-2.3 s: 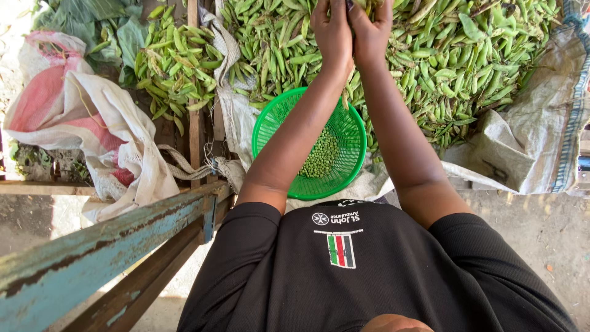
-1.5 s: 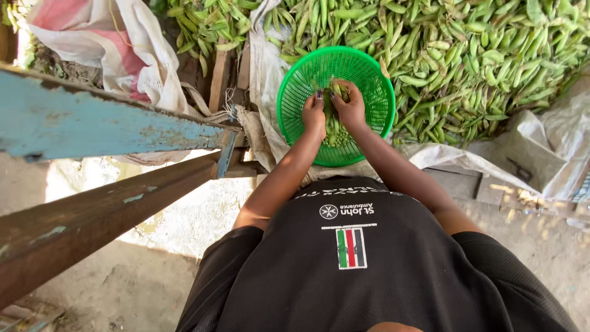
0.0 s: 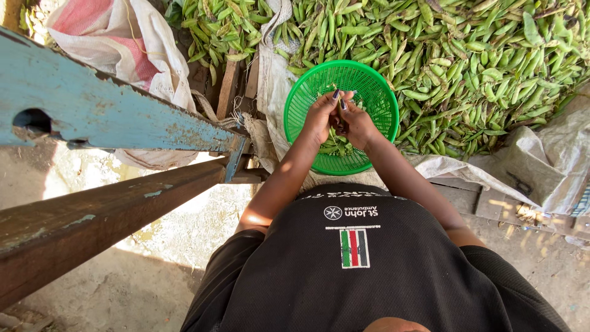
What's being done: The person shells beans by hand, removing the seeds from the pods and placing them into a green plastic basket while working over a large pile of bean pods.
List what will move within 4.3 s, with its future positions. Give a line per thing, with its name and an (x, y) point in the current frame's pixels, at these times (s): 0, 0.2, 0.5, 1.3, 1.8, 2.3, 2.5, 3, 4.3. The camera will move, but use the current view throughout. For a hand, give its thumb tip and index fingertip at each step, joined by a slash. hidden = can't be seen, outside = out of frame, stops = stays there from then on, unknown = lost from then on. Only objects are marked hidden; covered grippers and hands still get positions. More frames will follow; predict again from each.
green bean pod: (339, 103) (341, 101) (345, 101) (346, 92) (346, 88) (342, 99) (338, 99) (341, 97) hidden
left hand: (335, 95)/(342, 93) (336, 93)/(343, 91) (344, 98)/(350, 97) (344, 90)/(352, 79) (346, 97)/(351, 82) (337, 90)/(343, 92) (333, 84)/(342, 83) (339, 82)/(344, 85) (326, 103)/(331, 102)
right hand: (344, 106)/(336, 106) (343, 102)/(336, 101) (346, 98)/(339, 99) (353, 90)/(344, 94) (350, 87)/(344, 93) (342, 103)/(335, 112) (339, 105)/(336, 103) (339, 99)/(331, 96) (340, 109)/(335, 107)

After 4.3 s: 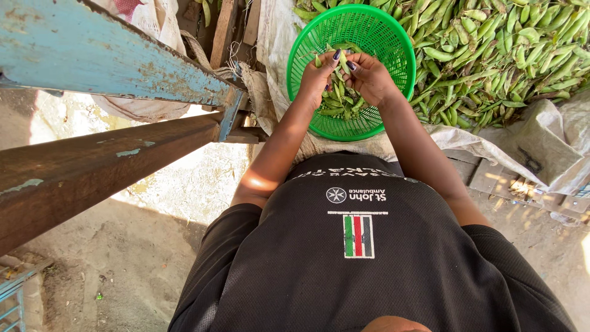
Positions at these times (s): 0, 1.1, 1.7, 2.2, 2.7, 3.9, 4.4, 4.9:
bunch of empty bean husks: (319, 61) (335, 57) (332, 48) (336, 49) (340, 48) (327, 68) (331, 76) (330, 72)
green bean pod: (344, 63) (358, 58) (354, 53) (358, 56) (358, 51) hidden hidden hidden
green bean pod: hidden hidden hidden hidden hidden hidden (352, 77) (369, 53)
left hand: (336, 56)/(342, 55) (353, 52)/(363, 44) (348, 41)/(358, 46) (353, 46)/(362, 42) (358, 43)/(362, 37) (325, 42)/(334, 51) (347, 74)/(344, 68) (344, 65)/(345, 56)
right hand: (351, 64)/(347, 61) (366, 49)/(356, 57) (361, 51)/(349, 45) (364, 53)/(355, 50) (363, 50)/(354, 52) (366, 100)/(354, 95) (354, 82)/(354, 80) (365, 62)/(366, 57)

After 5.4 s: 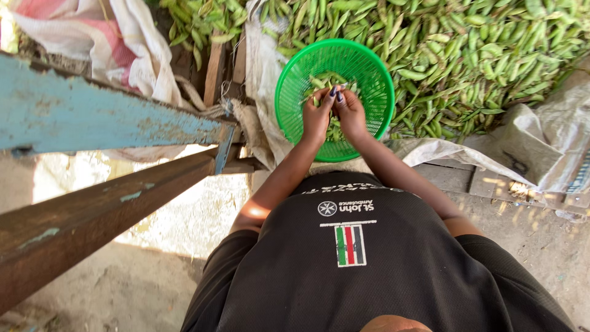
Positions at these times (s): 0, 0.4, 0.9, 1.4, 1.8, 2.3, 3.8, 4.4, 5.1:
bunch of empty bean husks: (316, 101) (314, 99) hidden hidden hidden hidden (316, 93) (318, 84) (312, 80)
green bean pod: hidden hidden hidden hidden hidden hidden (345, 92) (341, 79) (337, 75)
left hand: (332, 90)/(334, 86) (330, 92)/(334, 89) (335, 98)/(332, 92) (331, 95)/(329, 95) (333, 89)/(329, 89) (338, 93)/(332, 84) (329, 94)/(329, 90) (331, 76)/(332, 79) (331, 74)/(332, 75)
right hand: (337, 95)/(331, 99) (336, 92)/(327, 96) (341, 92)/(334, 98) (337, 102)/(333, 101) (338, 97)/(332, 93) (338, 94)/(331, 98) (345, 96)/(347, 89) (340, 82)/(342, 75) (337, 81)/(325, 80)

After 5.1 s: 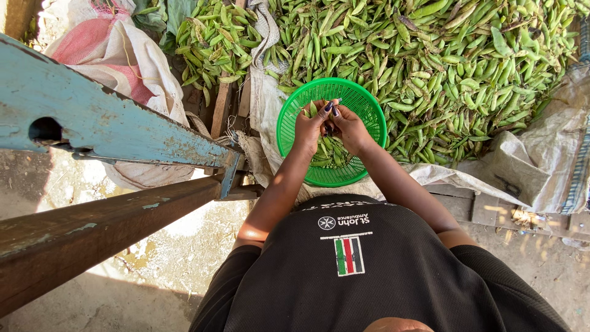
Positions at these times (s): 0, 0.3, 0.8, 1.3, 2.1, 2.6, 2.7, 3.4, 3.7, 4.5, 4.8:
bunch of empty bean husks: (312, 110) (322, 113) (318, 112) (318, 105) (312, 125) (315, 114) (317, 112) (313, 110) (319, 115) (324, 115) (325, 116)
green bean pod: hidden hidden hidden hidden hidden (332, 113) (335, 100) (329, 109) (336, 110) (328, 105) (332, 108)
left hand: (329, 105)/(329, 106) (339, 109)/(337, 104) (325, 102)/(337, 97) (330, 99)/(338, 99) (299, 105)/(306, 110) (326, 116)/(322, 113) (327, 111)/(323, 108) (325, 106)/(326, 109) (334, 109)/(331, 105) (335, 116)/(327, 96) (340, 119)/(332, 107)
right hand: (334, 111)/(323, 110) (338, 111)/(330, 108) (331, 106)/(329, 110) (339, 108)/(328, 104) (335, 129)/(339, 118) (338, 113)/(335, 110) (335, 105)/(332, 100) (332, 111)/(327, 115) (337, 107)/(329, 106) (335, 107)/(332, 110) (339, 106)/(333, 111)

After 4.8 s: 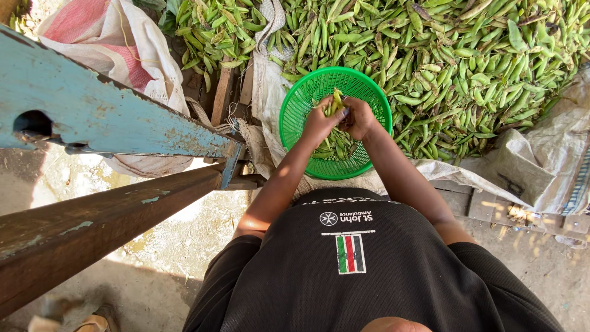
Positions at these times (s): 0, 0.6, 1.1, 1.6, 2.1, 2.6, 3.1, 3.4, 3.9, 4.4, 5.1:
bunch of empty bean husks: (330, 107) (327, 102) (316, 100) (312, 103) (318, 97) (320, 96) (298, 92) (310, 116) (304, 104) (306, 99) (320, 104)
green bean pod: (337, 99) (333, 95) (321, 92) (317, 93) hidden hidden hidden hidden hidden hidden hidden
left hand: (345, 111)/(338, 97) (337, 99)/(333, 90) (309, 78)/(323, 77) (304, 79)/(322, 76) (325, 88)/(337, 85) (330, 89)/(340, 85) (285, 74)/(293, 78) (303, 91)/(308, 98) (317, 99)/(316, 99) (321, 96)/(322, 92) (336, 103)/(330, 101)
right hand: (344, 98)/(339, 102) (337, 99)/(332, 103) (347, 119)/(344, 108) (343, 149)/(346, 136) (330, 96)/(332, 96) (340, 96)/(335, 94) (355, 103)/(353, 100) (321, 117)/(324, 105) (332, 108)/(333, 104) (339, 94)/(333, 97) (336, 101)/(328, 100)

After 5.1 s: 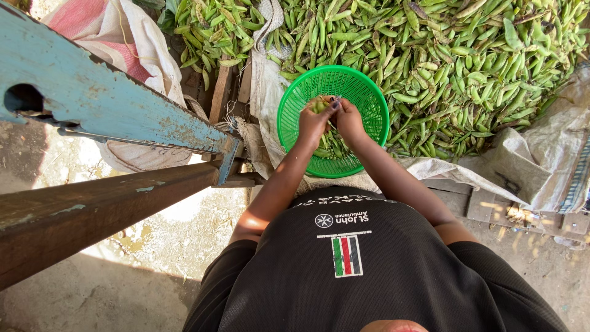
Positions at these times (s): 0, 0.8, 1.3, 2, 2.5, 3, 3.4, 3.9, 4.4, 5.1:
bunch of empty bean husks: (319, 106) (314, 98) (322, 105) (297, 89) (302, 116) (307, 109) (312, 107) (317, 110) (322, 113) (311, 110)
green bean pod: (335, 104) (334, 95) (329, 101) (319, 89) hidden hidden hidden hidden hidden hidden
green bean pod: hidden hidden hidden hidden hidden (326, 106) (332, 118) (334, 107) (336, 104) (329, 108)
left hand: (335, 105)/(328, 103) (328, 95)/(332, 91) (341, 110)/(335, 90) (311, 78)/(311, 79) (297, 100)/(302, 99) (320, 106)/(320, 103) (329, 107)/(331, 104) (333, 104)/(329, 101) (334, 108)/(334, 96) (325, 103)/(320, 101)
right hand: (334, 103)/(326, 102) (340, 95)/(332, 97) (338, 94)/(336, 97) (332, 107)/(325, 105) (329, 122)/(326, 115) (329, 110)/(333, 104) (336, 113)/(327, 115) (335, 107)/(329, 105) (341, 102)/(336, 108) (334, 107)/(331, 103)

